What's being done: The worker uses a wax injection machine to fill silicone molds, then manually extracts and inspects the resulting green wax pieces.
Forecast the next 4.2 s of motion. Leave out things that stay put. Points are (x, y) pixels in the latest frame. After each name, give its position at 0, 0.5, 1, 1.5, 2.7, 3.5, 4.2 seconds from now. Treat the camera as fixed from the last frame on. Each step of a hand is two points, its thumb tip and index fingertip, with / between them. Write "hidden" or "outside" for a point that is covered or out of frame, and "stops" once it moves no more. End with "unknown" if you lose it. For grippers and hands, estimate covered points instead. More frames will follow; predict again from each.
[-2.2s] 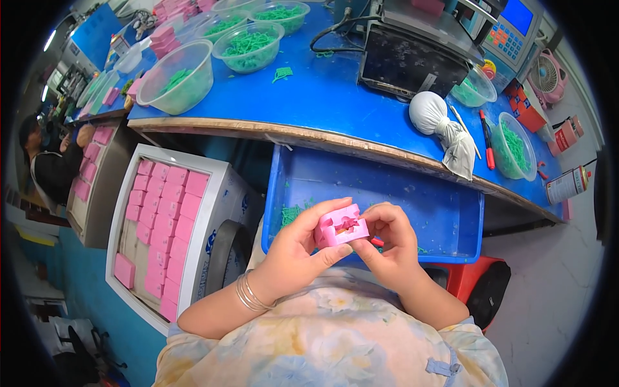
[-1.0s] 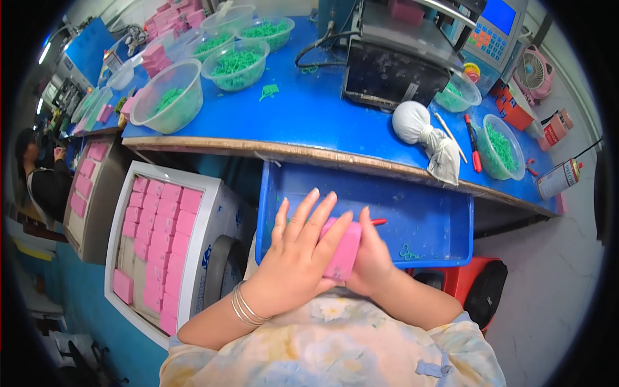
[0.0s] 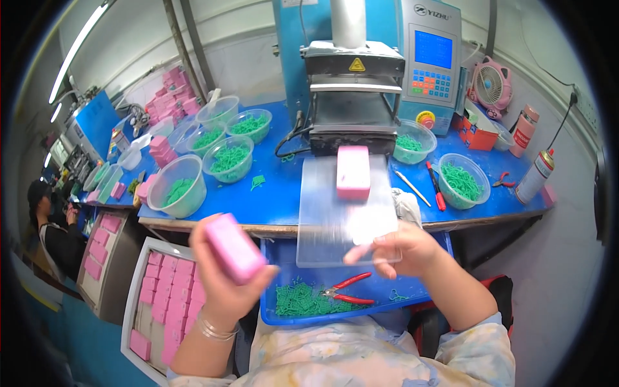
pink silicone mold block: (234, 249) (301, 201) (339, 289) (326, 246) hidden hidden hidden
pink silicone mold block: (353, 172) (318, 194) (308, 198) (308, 198) (316, 204) (315, 204) (167, 272)
clear plastic plate: (346, 211) (324, 276) (356, 278) (332, 282) (358, 121) (356, 120) (364, 118)
left hand: (275, 270)/(216, 220) (318, 227)/(293, 180) (333, 309)/(332, 308) (282, 250)/(275, 228) (323, 219)/(307, 197) (325, 220)/(308, 199) (185, 281)/(160, 261)
right hand: (378, 238)/(352, 213) (356, 304)/(329, 285) (349, 322)/(333, 306) (368, 312)/(338, 293) (383, 127)/(366, 140) (383, 125)/(369, 141) (403, 113)/(401, 131)

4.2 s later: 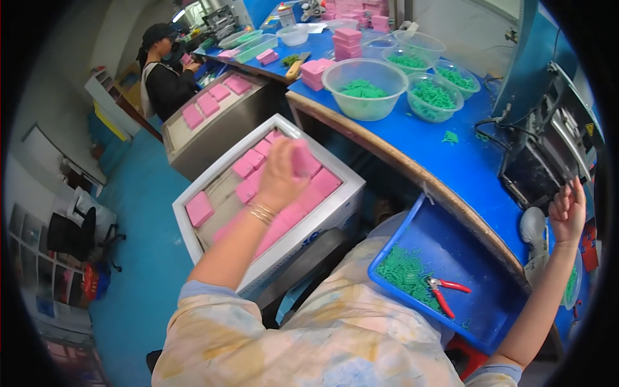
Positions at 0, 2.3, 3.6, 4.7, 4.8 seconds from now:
pink silicone mold with yellow core: hidden (296, 139) (470, 235) (471, 229) (455, 217)
small pink and yellow mold insert: hidden hidden (507, 259) (517, 229) (517, 229)
green wax ring piece: hidden hidden hidden (466, 219) (469, 196)
left hand: (307, 177)/(298, 143) (296, 151)/(290, 128) (468, 224)/(463, 223) (482, 203)/(480, 204) (446, 167)/(477, 198)

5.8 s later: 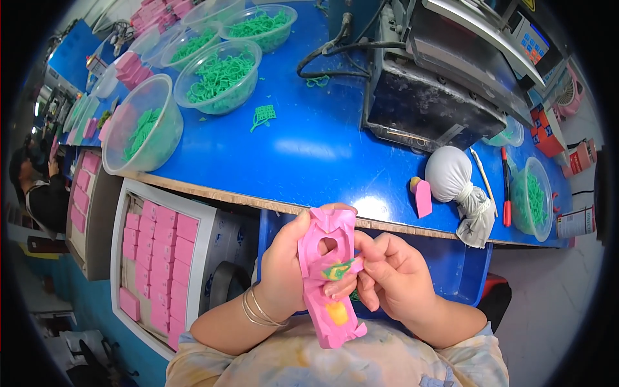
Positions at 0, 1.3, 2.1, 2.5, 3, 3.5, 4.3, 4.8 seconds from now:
pink silicone mold with yellow core: (331, 276) (346, 270) (341, 260) (317, 221) (317, 170) (317, 170) (333, 169) (350, 234)
small pink and yellow mold insert: (422, 196) (422, 196) (422, 196) (422, 196) (422, 196) (422, 196) (400, 185) (431, 190)
green wax ring piece: (338, 271) (343, 269) (349, 268) (389, 243) (368, 223) (347, 281) hidden hidden
left hand: (298, 204)/(351, 219) (335, 243)/(341, 190) (342, 250)/(322, 185) (335, 217)/(279, 145) (371, 251)/(370, 220) (348, 259)/(348, 241) (339, 208)/(314, 158) (359, 244)/(360, 194)
right hand: (369, 259)/(365, 260) (362, 279)/(354, 255) (360, 274)/(356, 253) (396, 257)/(393, 234) (393, 243)/(387, 194) (368, 256)/(359, 222) (398, 224)/(407, 196) (420, 216)/(420, 194)

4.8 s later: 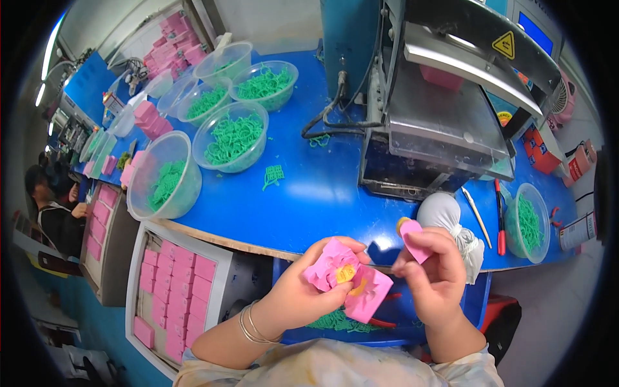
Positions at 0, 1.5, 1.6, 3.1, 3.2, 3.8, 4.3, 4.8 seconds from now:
pink silicone mold with yellow core: (346, 279) (368, 303) (369, 306) (358, 307) (359, 306) (360, 309) (366, 305) (364, 297)
left hand: (354, 287)/(355, 244) (356, 312)/(355, 286) (356, 313)/(356, 285) (355, 286)/(359, 277) (351, 285)/(354, 275) (360, 298)/(365, 272) (360, 302)/(363, 273) (351, 292)/(363, 269)
right hand: (408, 260)/(406, 242) (365, 294)/(369, 276) (364, 294)/(371, 276) (350, 323)/(350, 285) (350, 322)/(349, 283) (354, 314)/(358, 282) (371, 292)/(376, 272) (367, 292)/(369, 269)

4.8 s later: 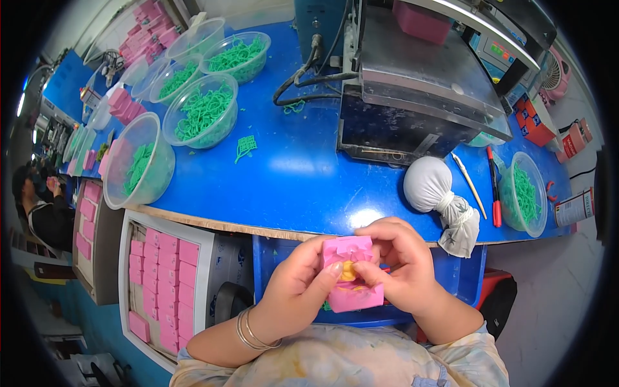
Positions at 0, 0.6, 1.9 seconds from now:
pink silicone mold with yellow core: (351, 273) (348, 257) (387, 285)
left hand: (337, 267)/(349, 242) (350, 284)/(349, 233) (382, 322)/(390, 259)
right hand: (355, 268)/(355, 241) (355, 273)/(369, 244) (393, 223)/(362, 263)

